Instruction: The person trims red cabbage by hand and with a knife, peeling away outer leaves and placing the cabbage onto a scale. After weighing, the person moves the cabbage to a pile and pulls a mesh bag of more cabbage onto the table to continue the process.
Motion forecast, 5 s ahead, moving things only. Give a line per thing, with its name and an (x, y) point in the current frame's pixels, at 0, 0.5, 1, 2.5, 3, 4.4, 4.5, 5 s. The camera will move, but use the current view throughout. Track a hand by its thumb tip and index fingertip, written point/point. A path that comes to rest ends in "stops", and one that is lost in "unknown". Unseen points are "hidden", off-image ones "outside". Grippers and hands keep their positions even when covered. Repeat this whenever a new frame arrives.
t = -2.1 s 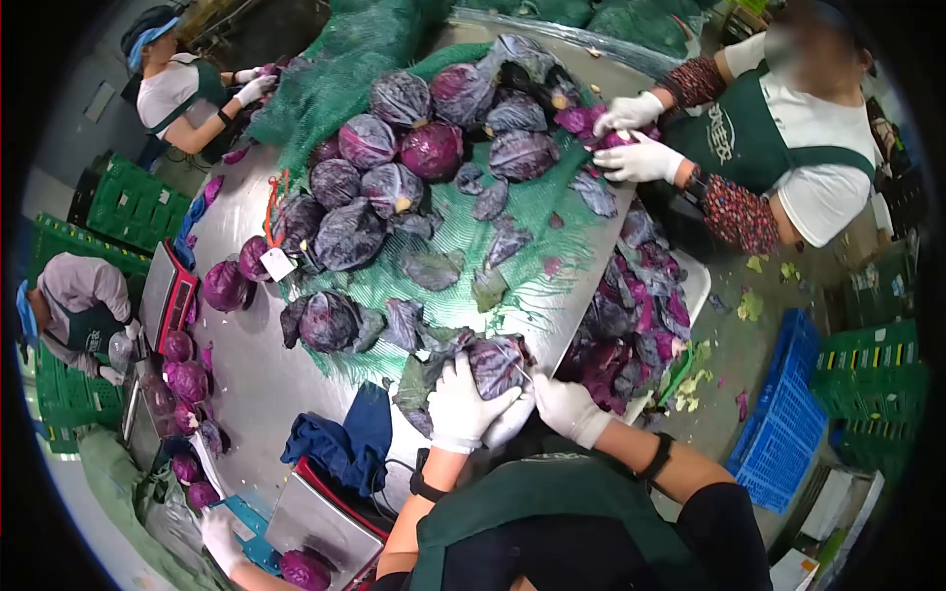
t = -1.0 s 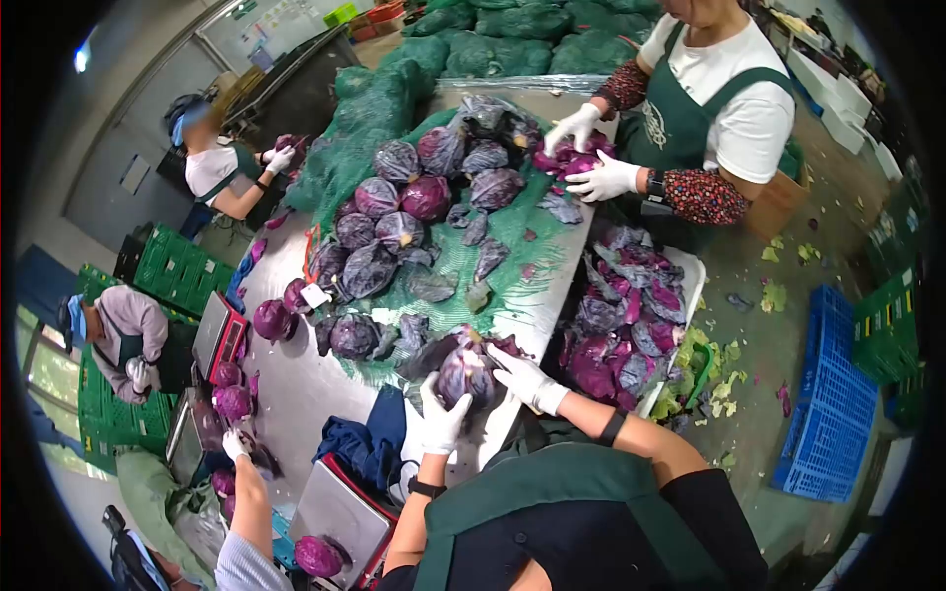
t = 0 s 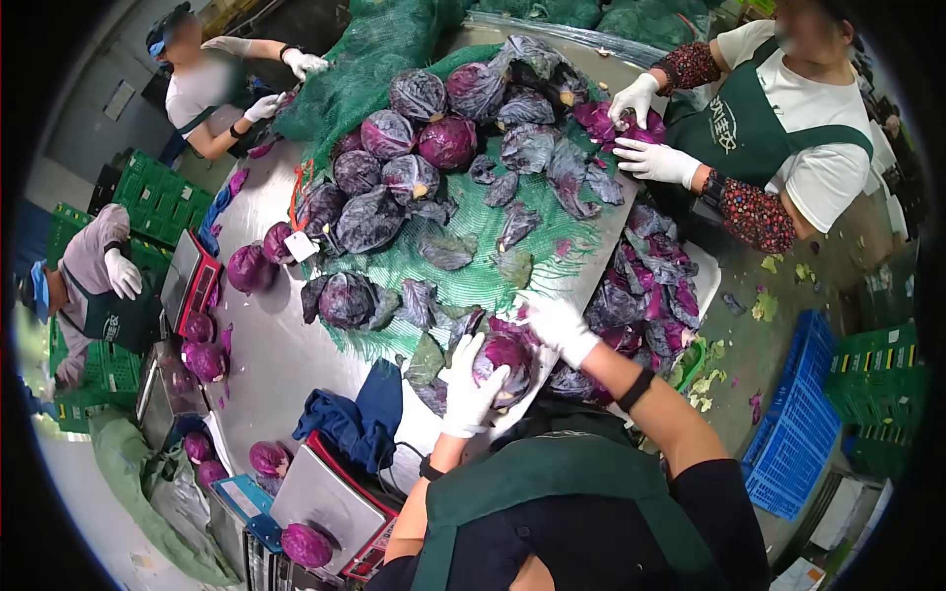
red cabbage with loose outer leaves: (503, 363) (493, 348) (494, 355) (485, 346) (462, 336) (456, 364) (459, 363) (447, 360)
left hand: (503, 374)/(475, 338) (508, 363)/(467, 320) (501, 385)/(462, 329) (500, 378)/(464, 317) (486, 342)/(441, 332) (445, 360)/(431, 348) (454, 358)/(432, 347) (411, 357)/(436, 342)
right hand: (528, 317)/(528, 305) (512, 345)/(504, 326) (542, 285)/(542, 271) (509, 317)/(508, 308) (493, 329)/(494, 300) (479, 369)/(481, 334) (481, 365)/(487, 339) (507, 321)/(517, 290)

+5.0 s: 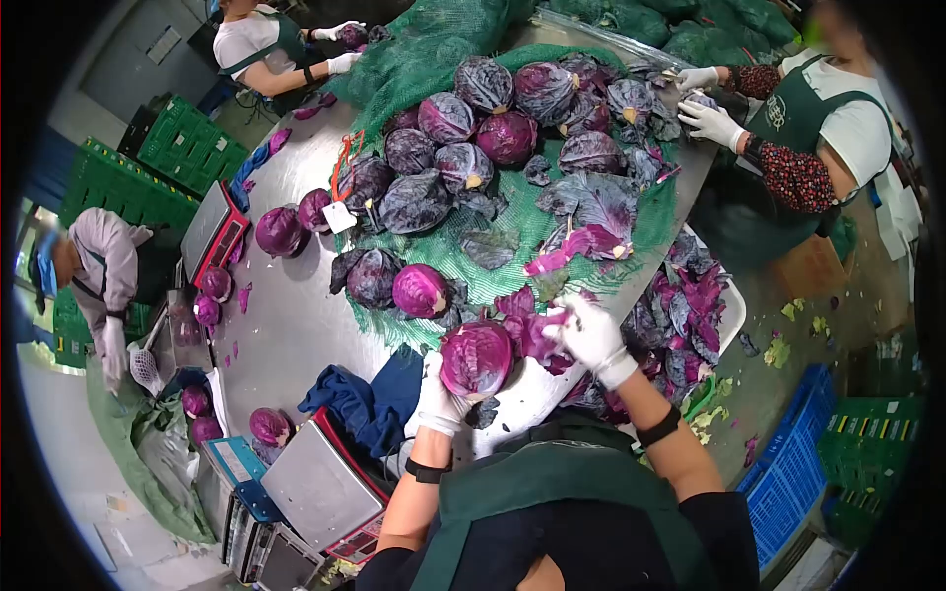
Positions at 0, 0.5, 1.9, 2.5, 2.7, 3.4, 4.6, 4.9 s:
red cabbage with loose outer leaves: (476, 359) (489, 373) (540, 389) (519, 378) (503, 374) (407, 403) (522, 358) (526, 357)
left hand: (441, 351)/(467, 339) (487, 385)/(464, 344) (541, 430)/(511, 365) (520, 407)/(484, 352) (454, 372)/(471, 345) (378, 409)/(393, 376) (533, 386)/(491, 327) (542, 387)/(498, 325)
right hand: (546, 331)/(560, 301) (529, 360)/(536, 330) (593, 354)/(600, 358) (564, 383)/(562, 358) (583, 365)/(582, 333) (476, 370)/(455, 354) (524, 370)/(533, 321) (535, 367)/(539, 321)

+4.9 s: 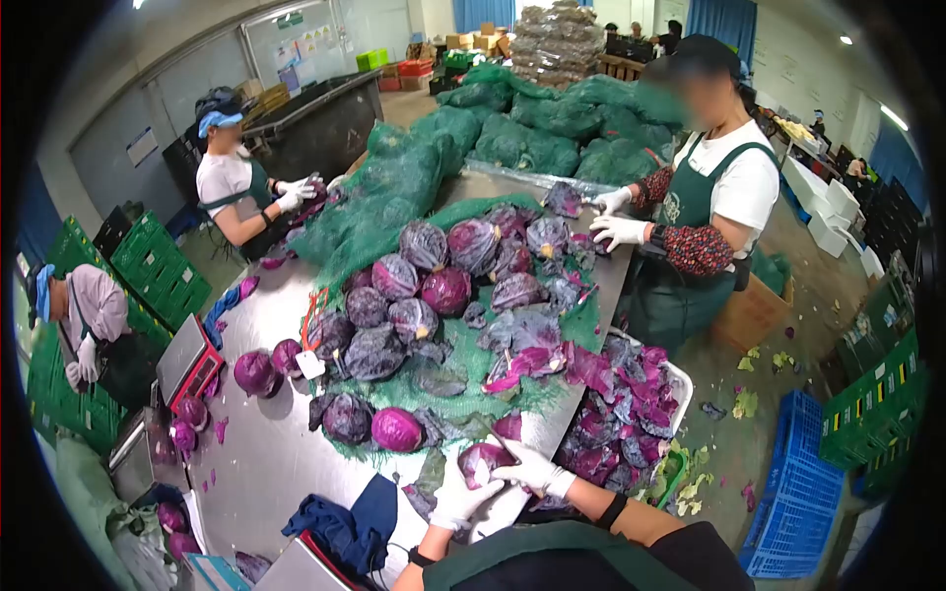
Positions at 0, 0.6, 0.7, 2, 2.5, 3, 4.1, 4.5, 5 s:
red cabbage with loose outer leaves: (485, 467) (493, 459) (491, 459) (501, 472) (489, 474) (506, 464) (485, 475) stops
knife with wooden handle: hidden (488, 456) (486, 455) (544, 416) (508, 449) (504, 442) (528, 469) (498, 462) (503, 464)
left hand: (502, 486)/(457, 445) (513, 479)/(468, 442) (516, 477)/(471, 441) (506, 503)/(485, 449) (495, 485)/(464, 453) (524, 478)/(488, 439) (499, 495)/(454, 459) (499, 496)/(460, 455) (498, 492)/(450, 459)
right hand: (494, 474)/(491, 437) (507, 470)/(503, 436) (508, 462)/(500, 437) (540, 423)/(540, 432) (509, 477)/(508, 453) (529, 445)/(529, 439) (521, 480)/(517, 455) (504, 469)/(505, 461) (503, 481)/(517, 472)

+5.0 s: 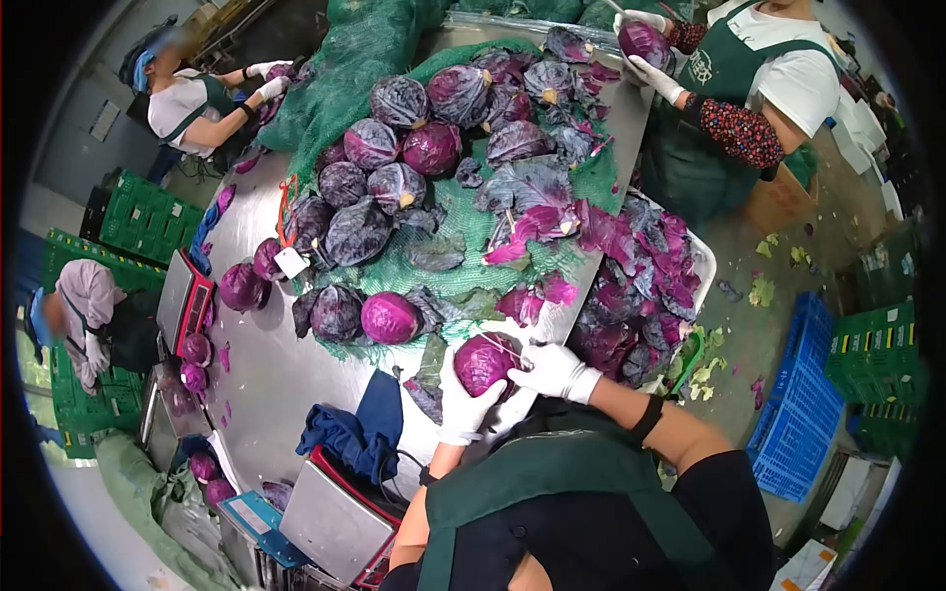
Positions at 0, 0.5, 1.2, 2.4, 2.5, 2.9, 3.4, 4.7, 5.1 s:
red cabbage with loose outer leaves: (486, 365) (480, 367) (459, 384) (458, 382) (453, 383) (453, 384) (475, 371) (479, 384) (488, 383)
knife with wooden handle: (510, 352) (506, 352) (488, 358) (487, 332) (498, 323) (487, 342) (473, 364) (528, 323) (514, 334)
left hand: (505, 387)/(450, 348) (495, 384)/(444, 356) (408, 378)/(445, 358) (414, 395)/(451, 369) (398, 395)/(436, 367) (403, 394)/(449, 376) (506, 391)/(446, 348) (494, 405)/(450, 366) (497, 415)/(461, 357)
right hand: (511, 373)/(527, 360) (503, 370)/(520, 370) (501, 375)/(499, 346) (485, 352)/(470, 335) (489, 347)/(484, 348) (543, 331)/(534, 307) (492, 375)/(482, 332) (530, 339)/(538, 333) (499, 332)/(501, 324)

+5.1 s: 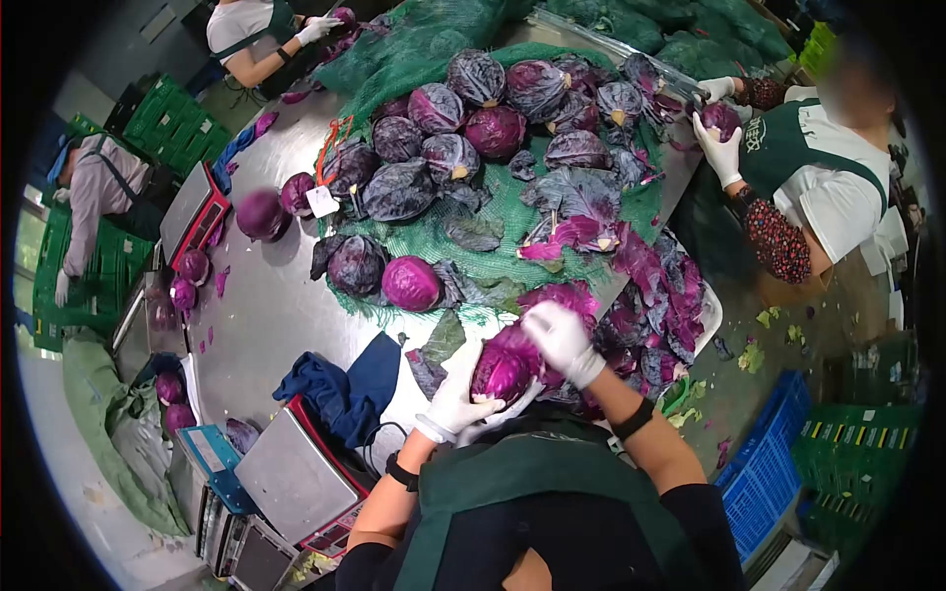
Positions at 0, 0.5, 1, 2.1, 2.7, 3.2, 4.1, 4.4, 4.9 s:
red cabbage with loose outer leaves: (500, 372) (481, 387) (465, 347) (453, 390) (476, 403) (480, 397) (430, 409) (427, 419) (443, 427)
knife with wooden handle: (533, 331) (514, 340) (492, 351) (575, 320) (476, 379) (465, 400) (584, 300) (482, 376) (477, 384)
left hand: (501, 406)/(479, 340) (488, 402)/(455, 355) (487, 362)/(432, 334) (456, 422)/(430, 354) (483, 432)/(463, 359) (496, 424)/(482, 350) (430, 432)/(413, 377) (435, 453)/(408, 384) (449, 454)/(433, 391)
right hand: (525, 325)/(528, 317) (525, 340)/(530, 330) (498, 371)/(514, 368) (577, 342)/(578, 309) (497, 384)/(488, 359) (493, 398)/(496, 380) (557, 321)/(556, 325) (468, 401)/(454, 354) (480, 416)/(475, 398)

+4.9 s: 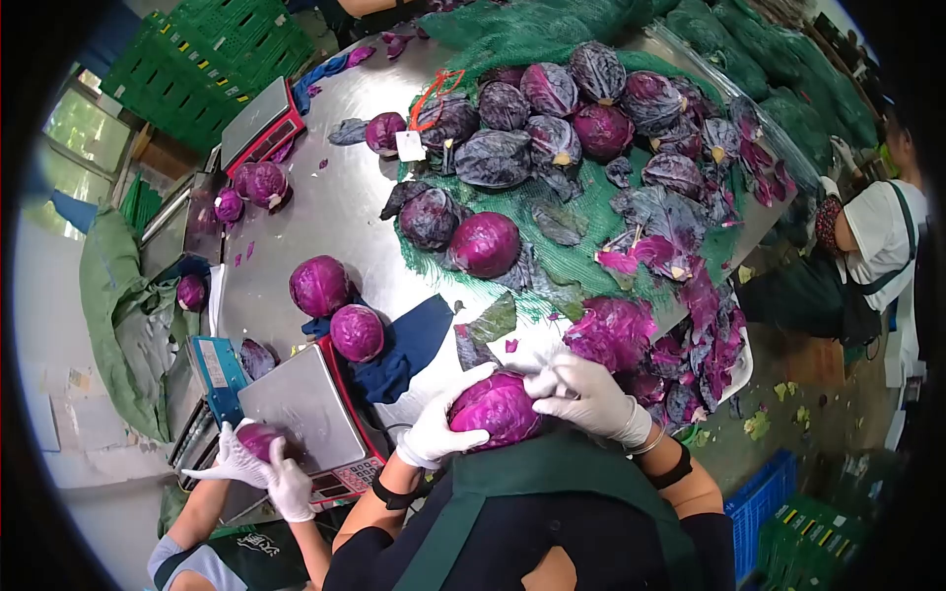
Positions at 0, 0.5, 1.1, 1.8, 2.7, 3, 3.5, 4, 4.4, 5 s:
red cabbage with loose outer leaves: (495, 411) (504, 411) (506, 395) (378, 364) (244, 248) stops
knife with wooden handle: (544, 377) (576, 363) (559, 359) (585, 341) (573, 342) (589, 345) (572, 341) (585, 372) (589, 380) (561, 369)
smooth peeled red cabbage: (485, 245) (485, 245) (485, 245) (485, 245) (491, 243) (493, 256) (526, 368) (536, 415) (541, 424) (546, 425)
small bright peeled red cabbage: (356, 332) (356, 332) (356, 332) (342, 325) (203, 289) stops
round peeled red cabbage: (319, 287) (319, 287) (319, 287) (311, 284) (232, 214) stops
left hand: (491, 439)/(491, 370) (497, 440)/(492, 377) (507, 439)/(489, 368) (340, 376)/(365, 355) (496, 274)/(482, 211) (482, 249)/(478, 227) (528, 405)/(534, 320) (519, 455)/(568, 380) (523, 464)/(576, 393) (524, 461)/(578, 401)
right hand: (537, 409)/(537, 390) (561, 405)/(558, 386) (544, 394)/(554, 392) (572, 360)/(567, 350) (564, 353)/(555, 345) (582, 357)/(571, 351) (570, 363)/(565, 330) (576, 415)/(584, 404) (593, 414)/(596, 412) (569, 373)/(575, 363)

